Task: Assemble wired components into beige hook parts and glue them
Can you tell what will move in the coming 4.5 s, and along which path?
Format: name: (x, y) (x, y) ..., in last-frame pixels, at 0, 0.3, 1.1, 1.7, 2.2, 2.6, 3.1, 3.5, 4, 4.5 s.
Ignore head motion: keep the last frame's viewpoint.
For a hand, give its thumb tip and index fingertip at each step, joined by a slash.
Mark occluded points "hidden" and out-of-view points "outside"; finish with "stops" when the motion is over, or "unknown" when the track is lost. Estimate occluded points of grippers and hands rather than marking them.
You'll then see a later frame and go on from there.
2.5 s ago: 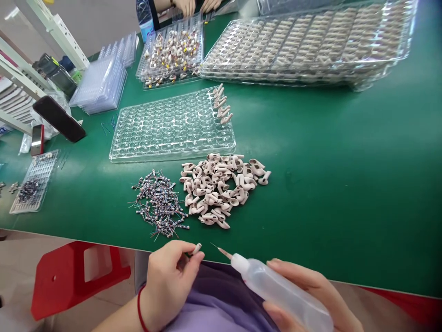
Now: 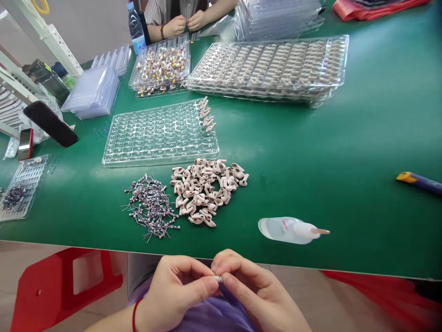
beige hook part: (216, 279) (213, 278) (200, 268) (200, 267) (200, 266) (201, 265) (201, 266) (201, 273) (197, 274) (198, 280)
left hand: (222, 282)/(221, 287) (218, 281)/(215, 285) (205, 266)/(207, 269) (205, 263)/(203, 267) (205, 263)/(205, 266) (206, 262)/(206, 266) (208, 262)/(206, 266) (206, 264)/(205, 272) (208, 280)/(199, 284) (211, 289)/(197, 290)
right hand: (223, 275)/(221, 285) (221, 274)/(218, 283) (214, 276)/(201, 273) (215, 277)/(201, 269) (214, 276)/(201, 270) (214, 274)/(202, 270) (216, 272)/(203, 269) (214, 275)/(203, 274) (208, 299)/(199, 288) (227, 306)/(194, 296)

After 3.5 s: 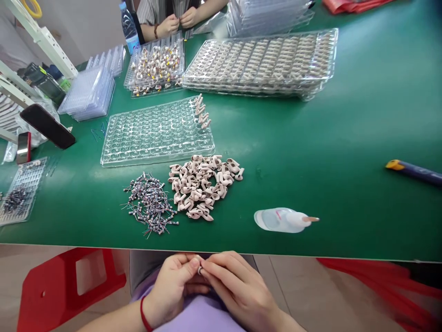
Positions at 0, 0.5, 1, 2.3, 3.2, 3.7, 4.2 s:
beige hook part: (200, 266) (196, 266) (197, 272) (207, 273) (199, 122) (200, 116) (201, 128)
left hand: (204, 257)/(205, 265) (206, 271)/(198, 277) (209, 279)/(197, 282) (208, 280)/(200, 273) (198, 129)/(197, 127) (199, 127)/(196, 123) (155, 174)/(157, 176)
right hand: (212, 268)/(202, 267) (207, 289)/(197, 280) (224, 294)/(193, 287) (214, 278)/(210, 276) (267, 240)/(268, 240) unknown

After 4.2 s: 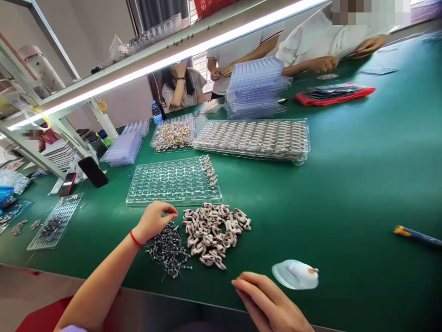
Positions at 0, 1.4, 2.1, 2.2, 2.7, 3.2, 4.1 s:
beige hook part: hidden hidden hidden hidden (227, 264) (222, 262) (223, 274)
small wired component: hidden (196, 235) (219, 274) (222, 281) (260, 292) (249, 285) (245, 288)
left hand: (176, 215)/(178, 217) (204, 240)/(192, 232) (219, 276)/(220, 272) (225, 284)/(223, 281) (230, 271)/(229, 262) (223, 272)/(220, 273) (218, 278)/(223, 269)
right hand: (248, 295)/(236, 284) (202, 239)/(191, 237) (222, 274)/(217, 276) (224, 282)/(220, 279) (269, 301)/(267, 301) (262, 293)/(257, 294) (257, 298)/(251, 298)

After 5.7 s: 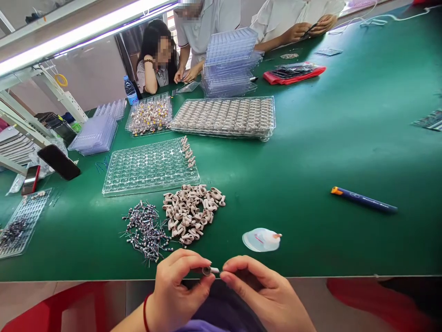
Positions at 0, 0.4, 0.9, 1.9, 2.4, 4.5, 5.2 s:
translucent glue bottle with needle tip: (262, 240) (262, 240) (262, 240) (262, 240) (262, 240) (261, 236) (278, 288)
beige hook part: (210, 270) (213, 276) (212, 277) (215, 280) (218, 281) (214, 249) (217, 253)
left hand: (208, 275)/(212, 267) (216, 281)/(214, 275) (218, 288)/(211, 276) (222, 297)/(210, 286) (219, 279)/(219, 288) (222, 253)/(216, 259) (220, 256)/(221, 268)
right hand: (220, 275)/(225, 279) (219, 276)/(226, 284) (224, 282)/(222, 279) (227, 279)/(223, 281) (232, 281)/(224, 283) (255, 246)/(250, 225) (271, 291)/(265, 272)

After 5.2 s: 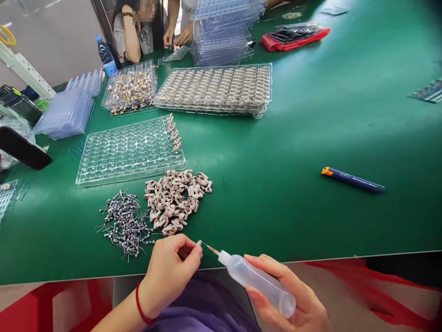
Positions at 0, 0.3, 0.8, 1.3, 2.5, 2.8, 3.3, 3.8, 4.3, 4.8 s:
translucent glue bottle with needle tip: (258, 281) (258, 282) (258, 282) (257, 282) (257, 282) (257, 282) (267, 280) (258, 284) (258, 284) (261, 230)
beige hook part: (198, 244) (199, 244) (199, 245) (199, 245) (199, 244) (199, 244) (198, 244) (199, 245) (200, 244) (202, 253)
left hand: (201, 248)/(202, 260) (201, 248)/(202, 260) (200, 248)/(202, 260) (201, 248)/(202, 260) (201, 248)/(201, 261) (200, 250)/(201, 261) (195, 247)/(198, 247) (196, 249)/(199, 248) (196, 249)/(199, 248) (199, 255)/(203, 257)
right hand: (250, 283)/(245, 263) (249, 283)/(246, 264) (247, 284)/(245, 265) (246, 282)/(244, 264) (249, 280)/(243, 264) (249, 280)/(243, 264) (255, 281)/(257, 262) (248, 281)/(248, 265) (246, 280)/(246, 264) (249, 235)/(253, 217)

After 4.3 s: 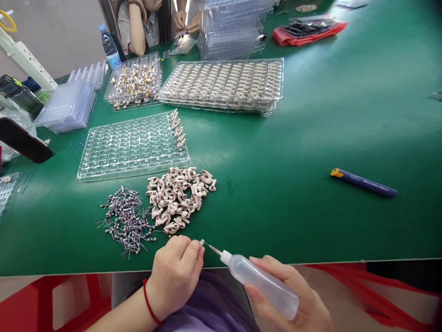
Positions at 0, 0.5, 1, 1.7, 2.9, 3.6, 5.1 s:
translucent glue bottle with needle tip: (261, 284) (266, 230) (261, 227) stops
beige hook part: (202, 243) (204, 252) (207, 278) (204, 290) (190, 280) (191, 279) (190, 299)
left hand: (198, 248)/(201, 246) (201, 253)/(205, 256) (214, 282)/(206, 286) (213, 296)/(203, 304) (196, 280)/(197, 286) (195, 276)/(196, 284) (205, 317)/(193, 308)
right hand: (249, 280)/(249, 264) (253, 235)/(257, 217) (219, 279)/(211, 283) (214, 287)/(208, 296) (205, 284)/(192, 286) (207, 282)/(190, 285) (210, 319)/(191, 317)

